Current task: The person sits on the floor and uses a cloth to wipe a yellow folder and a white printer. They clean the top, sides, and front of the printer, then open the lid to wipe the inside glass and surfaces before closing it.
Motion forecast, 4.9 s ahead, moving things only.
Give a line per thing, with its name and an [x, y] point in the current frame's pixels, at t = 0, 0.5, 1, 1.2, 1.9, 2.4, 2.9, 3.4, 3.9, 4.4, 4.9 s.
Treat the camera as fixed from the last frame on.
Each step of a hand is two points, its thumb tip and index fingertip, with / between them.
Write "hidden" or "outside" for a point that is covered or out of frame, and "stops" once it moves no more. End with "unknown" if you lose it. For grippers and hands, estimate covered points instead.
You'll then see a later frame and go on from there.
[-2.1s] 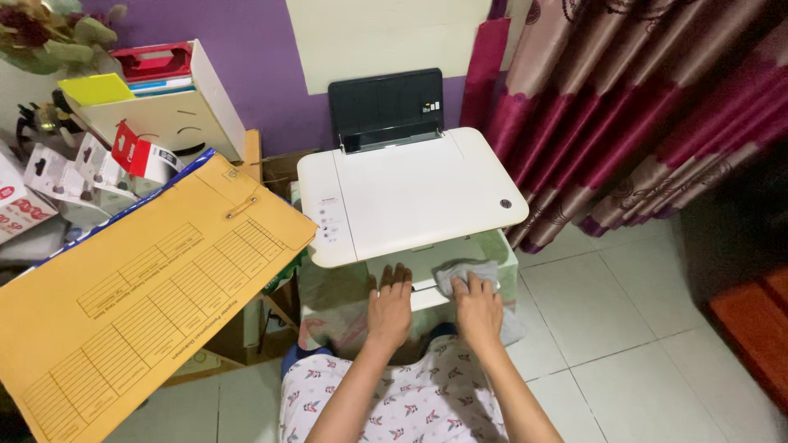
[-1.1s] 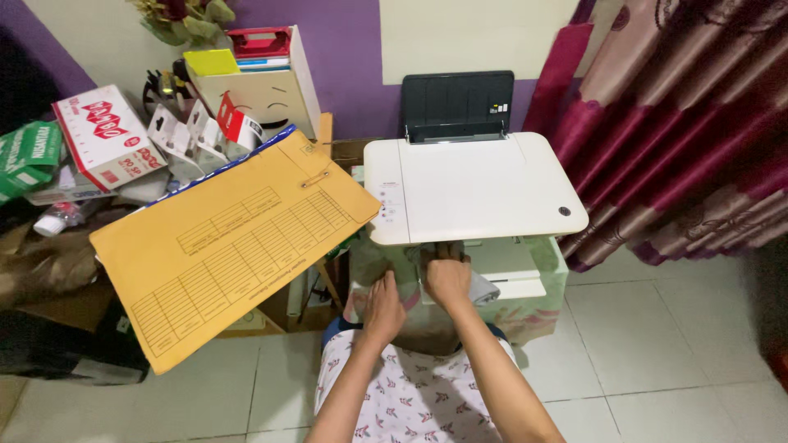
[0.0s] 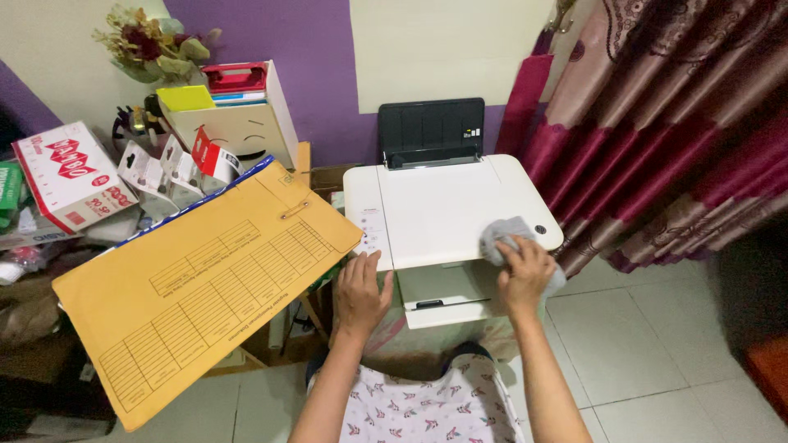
gray cleaning cloth: [512, 241] [471, 245] [525, 208] [516, 187] [515, 185] [516, 189] [543, 235] [503, 279] [532, 247] [529, 201] [486, 164]
left hand: [389, 274]/[376, 252] [428, 265]/[412, 243] [468, 226]/[456, 203] [478, 210]/[466, 187] [486, 206]/[470, 183] [491, 208]/[481, 185] [492, 211]/[480, 188] [507, 226]/[488, 198] [539, 239]/[526, 205] [533, 216]/[521, 184] [533, 207]/[521, 175]
right hand: [509, 269]/[499, 244] [476, 275]/[463, 251] [505, 217]/[508, 196] [500, 191]/[499, 175] [508, 168]/[519, 163] [509, 172]/[519, 160] [542, 225]/[550, 212] [540, 254]/[531, 248] [548, 239]/[537, 237] [540, 206]/[528, 198] [498, 155]/[484, 167]

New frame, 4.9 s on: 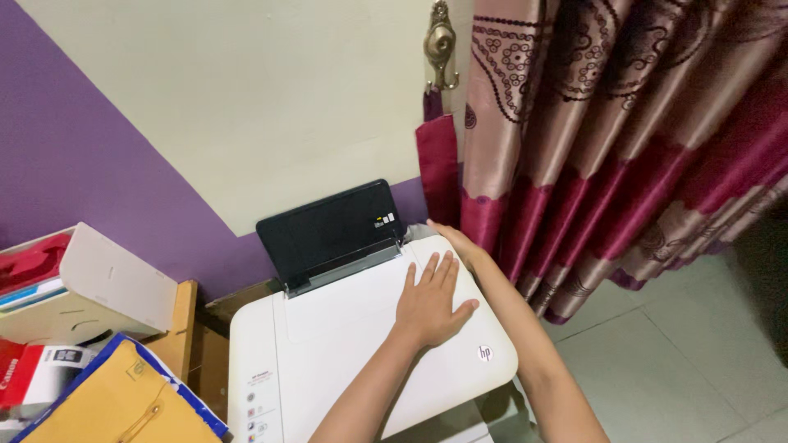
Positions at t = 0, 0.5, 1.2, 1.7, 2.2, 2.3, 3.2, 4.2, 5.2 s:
gray cleaning cloth: [420, 233] [421, 231] [520, 370] [467, 355] [285, 337] [275, 321] outside [298, 416] outside
left hand: [474, 304]/[451, 259] [474, 306]/[452, 258] [468, 297]/[440, 262] [337, 418]/[298, 388] outside outside outside [290, 434]/[280, 428] [317, 438]/[313, 422]
right hand: [430, 220]/[419, 235] [436, 224]/[423, 235] [506, 324]/[492, 313] [434, 361]/[430, 332] [258, 358]/[234, 346] [240, 334]/[224, 322] outside [299, 440]/[287, 410] outside/[293, 422]

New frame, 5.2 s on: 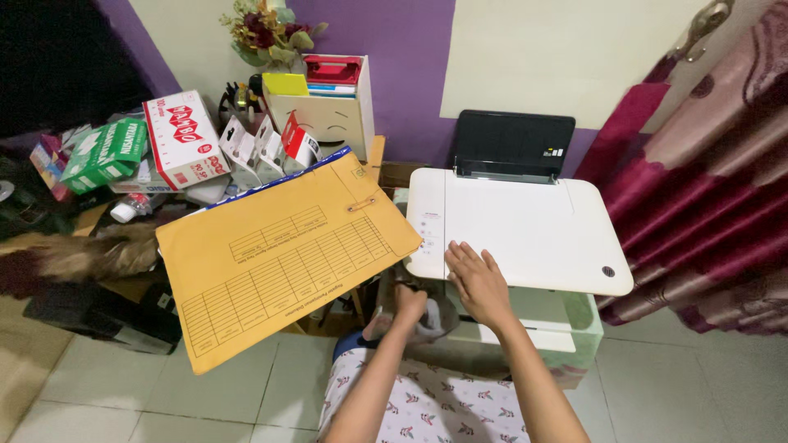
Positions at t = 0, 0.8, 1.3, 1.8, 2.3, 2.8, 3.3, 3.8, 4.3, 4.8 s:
gray cleaning cloth: [425, 317] [513, 331] [595, 340] [596, 329] [649, 193] [616, 84] [507, 51] [491, 63] [549, 64] [578, 67]
white printer scanner lid: [532, 230] [532, 230] [532, 230] [541, 230] [566, 135] [538, 119] [548, 119] [544, 129] [535, 124] [533, 123]
left hand: [422, 290]/[419, 280] [508, 318]/[507, 309] [455, 278]/[459, 265] [451, 263]/[462, 250] [490, 102]/[483, 91] [468, 56]/[465, 58] [464, 66]/[470, 55] [455, 77]/[459, 71] [459, 68]/[461, 56] [459, 65]/[462, 56]
right hand: [453, 275]/[447, 251] [503, 339]/[513, 305] [591, 338]/[604, 321] [591, 330]/[607, 309] [642, 196]/[683, 178] [591, 108]/[614, 68] [508, 82]/[501, 63] [484, 80]/[474, 62] [537, 84]/[536, 83] [571, 84]/[572, 80]

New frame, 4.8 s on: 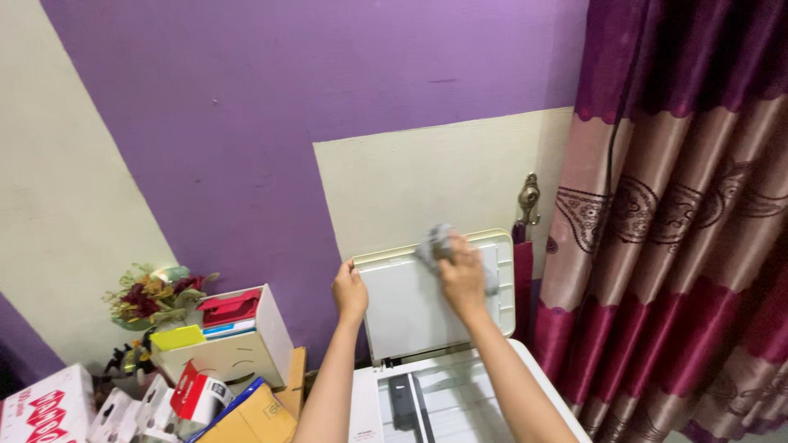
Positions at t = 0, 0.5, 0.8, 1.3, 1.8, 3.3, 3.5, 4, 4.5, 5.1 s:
gray cleaning cloth: [446, 252] [507, 266] [507, 266] [506, 290] [486, 269] [396, 309] [466, 289] [471, 308] [405, 323] [515, 403]
left hand: [354, 269]/[354, 261] [434, 270]/[427, 235] [419, 274]/[431, 236] [418, 270]/[429, 241] [419, 269]/[429, 239] [364, 295]/[364, 285] [367, 304]/[361, 287] [369, 306]/[363, 288] [370, 309]/[360, 297] [411, 382]/[390, 353]
right hand: [446, 265]/[446, 262] [500, 293]/[510, 257] [497, 292]/[508, 256] [494, 315]/[506, 277] [473, 282]/[481, 251] [396, 326]/[393, 318] [458, 310]/[459, 279] [455, 323]/[475, 294] [404, 348]/[409, 302] [524, 408]/[514, 381]

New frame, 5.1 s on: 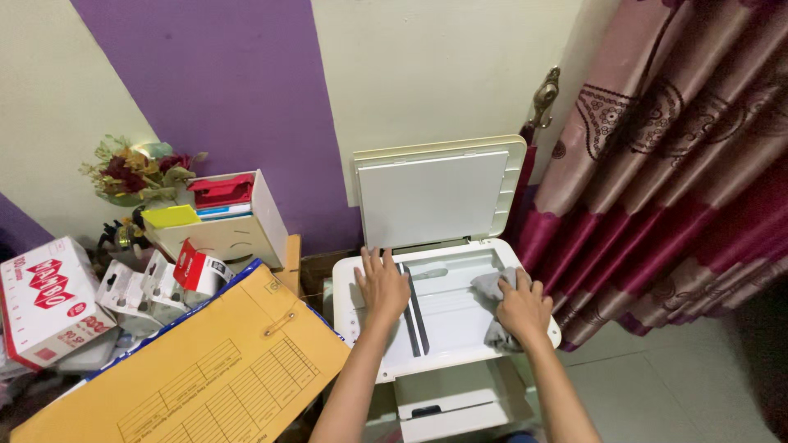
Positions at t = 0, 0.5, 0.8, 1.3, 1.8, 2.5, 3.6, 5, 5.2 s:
gray cleaning cloth: [500, 299] [478, 267] [415, 272] [388, 296] [400, 288] [400, 273] [457, 274] [520, 270] [520, 269]
left hand: [404, 276]/[385, 249] [379, 322]/[357, 300] [378, 335]/[359, 307] [371, 346]/[365, 319] [370, 350]/[365, 322] [375, 349]/[365, 323] [392, 347]/[371, 321] [386, 257]/[373, 265] [387, 255]/[366, 259]
right hand: [508, 304]/[502, 280] [481, 257]/[483, 244] [418, 271]/[417, 253] [388, 299]/[373, 284] [386, 286]/[373, 279] [374, 264]/[369, 258] [431, 263]/[427, 249] [486, 248]/[509, 245] [499, 249]/[501, 241]

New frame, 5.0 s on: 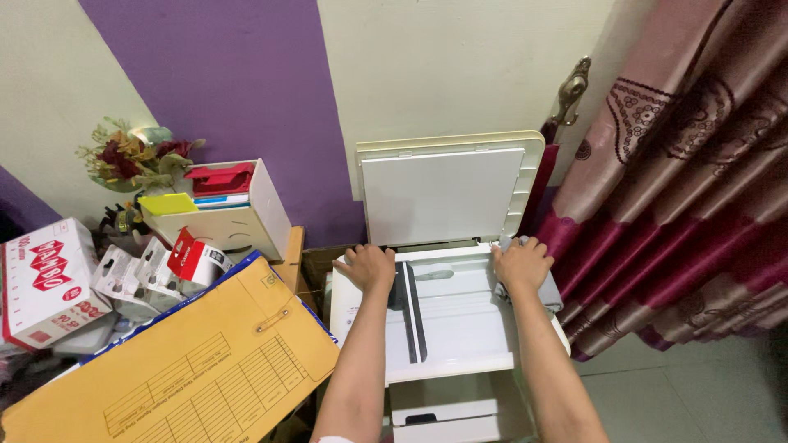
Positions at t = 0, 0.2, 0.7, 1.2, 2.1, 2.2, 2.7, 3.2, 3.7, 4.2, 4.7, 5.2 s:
gray cleaning cloth: [529, 273] [529, 272] [541, 315] [553, 374] [518, 372] [501, 371] [475, 362] [466, 341] [511, 336] [458, 314] [413, 368] [412, 362]
left hand: [387, 251]/[373, 258] [388, 249]/[367, 251] [403, 300]/[367, 275] [394, 348]/[369, 317] [374, 353]/[364, 317] [373, 354]/[363, 318] [372, 352]/[363, 318] [373, 352]/[363, 318] [365, 347]/[358, 318] [367, 368]/[357, 340] [362, 369]/[356, 347] [363, 367]/[357, 346]
right hand: [494, 247]/[520, 245] [508, 249]/[511, 240] [523, 291]/[527, 274] [539, 355]/[546, 338] [500, 366]/[500, 347] [478, 367]/[478, 350] [469, 363]/[463, 344] [437, 328]/[438, 318] [506, 335]/[505, 316] [427, 290]/[426, 285] [395, 368]/[382, 359] [386, 363]/[376, 356]

